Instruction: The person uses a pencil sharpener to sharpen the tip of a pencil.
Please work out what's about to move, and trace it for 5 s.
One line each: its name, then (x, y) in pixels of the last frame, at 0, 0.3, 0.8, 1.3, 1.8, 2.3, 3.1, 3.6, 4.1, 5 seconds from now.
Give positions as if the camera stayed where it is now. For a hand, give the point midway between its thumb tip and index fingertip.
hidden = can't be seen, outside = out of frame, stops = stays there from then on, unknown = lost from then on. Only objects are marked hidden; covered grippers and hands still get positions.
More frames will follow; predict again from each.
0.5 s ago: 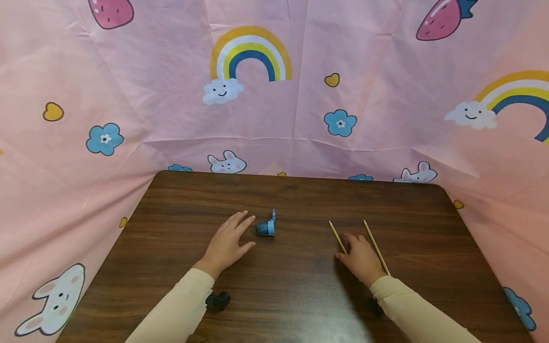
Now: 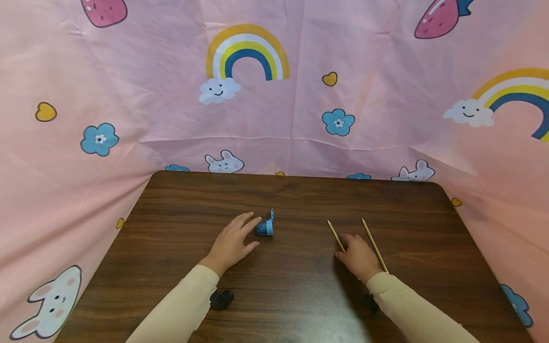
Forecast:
yellow striped pencil: (343, 249) (343, 249) (343, 248) (342, 248) (348, 239) (350, 235) (344, 232) (341, 235) (335, 233) (320, 236)
right hand: (330, 245) (330, 244) (330, 244) (332, 245) (338, 239) (340, 235) (335, 233) (331, 237) (326, 235) (313, 237)

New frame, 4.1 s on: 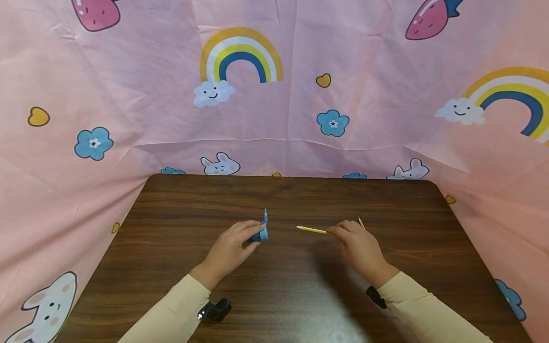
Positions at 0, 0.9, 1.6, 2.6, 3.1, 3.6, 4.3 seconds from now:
blue pencil sharpener: (261, 232) (265, 237) (269, 241) (271, 245) (268, 245) (264, 243) (268, 248)
yellow striped pencil: (331, 232) (316, 235) (309, 239) (303, 241) (300, 241) (296, 238) (300, 253)
left hand: (253, 235) (256, 239) (262, 242) (265, 246) (263, 247) (257, 245) (262, 253)
right hand: (322, 234) (309, 237) (302, 240) (297, 242) (294, 243) (300, 239) (302, 258)

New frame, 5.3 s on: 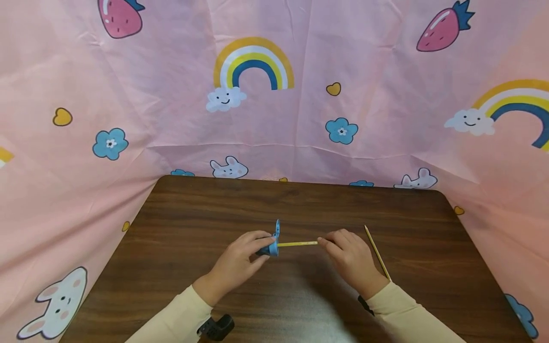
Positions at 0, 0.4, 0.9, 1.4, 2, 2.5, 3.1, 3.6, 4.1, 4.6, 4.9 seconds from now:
right hand: (312, 241) (309, 254) (308, 250) (309, 243) (311, 257) (308, 240) (308, 249) (307, 252) (306, 241) (305, 247) (308, 259)

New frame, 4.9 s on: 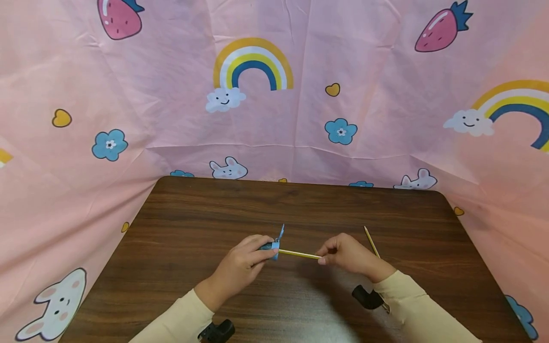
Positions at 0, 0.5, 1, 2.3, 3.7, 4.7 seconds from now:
yellow striped pencil: (303, 254) (300, 246) (300, 245) (300, 241) (299, 247) (303, 257)
right hand: (307, 260) (304, 244) (308, 243) (305, 239) (302, 244) (306, 262)

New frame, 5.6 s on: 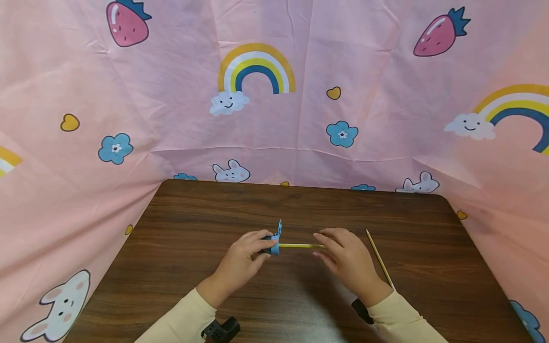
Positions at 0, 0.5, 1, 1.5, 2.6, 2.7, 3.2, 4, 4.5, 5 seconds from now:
yellow striped pencil: (303, 246) (303, 249) (304, 258) (304, 252) (304, 256) (303, 253) (302, 247) (304, 258) (303, 257) (302, 251)
right hand: (304, 244) (307, 248) (307, 263) (302, 244) (308, 261) (307, 257) (305, 243) (307, 265) (303, 258) (303, 253)

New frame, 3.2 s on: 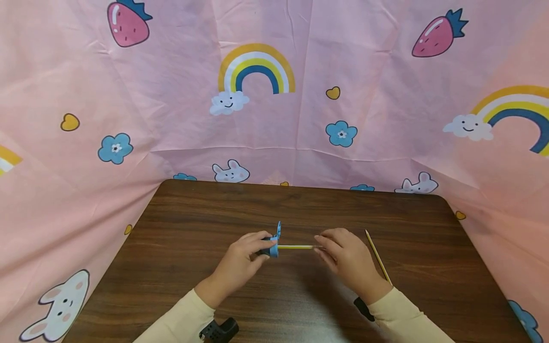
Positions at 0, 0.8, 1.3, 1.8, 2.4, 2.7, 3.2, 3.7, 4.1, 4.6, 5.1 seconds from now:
blue pencil sharpener: (270, 248) (273, 252) (272, 252) (270, 252) (275, 255) (277, 258) (270, 249) (270, 252) (272, 252) stops
yellow striped pencil: (302, 247) (304, 258) (303, 257) (302, 251) (306, 261) (307, 264) (301, 249) (302, 249) (303, 253) (306, 258) (306, 257)
left hand: (264, 249) (267, 257) (266, 257) (264, 252) (269, 259) (270, 263) (264, 252) (264, 252) (266, 256) stops
right hand: (305, 242) (307, 265) (303, 258) (303, 252) (304, 268) (307, 271) (303, 245) (309, 245) (306, 256) (306, 262) (306, 261)

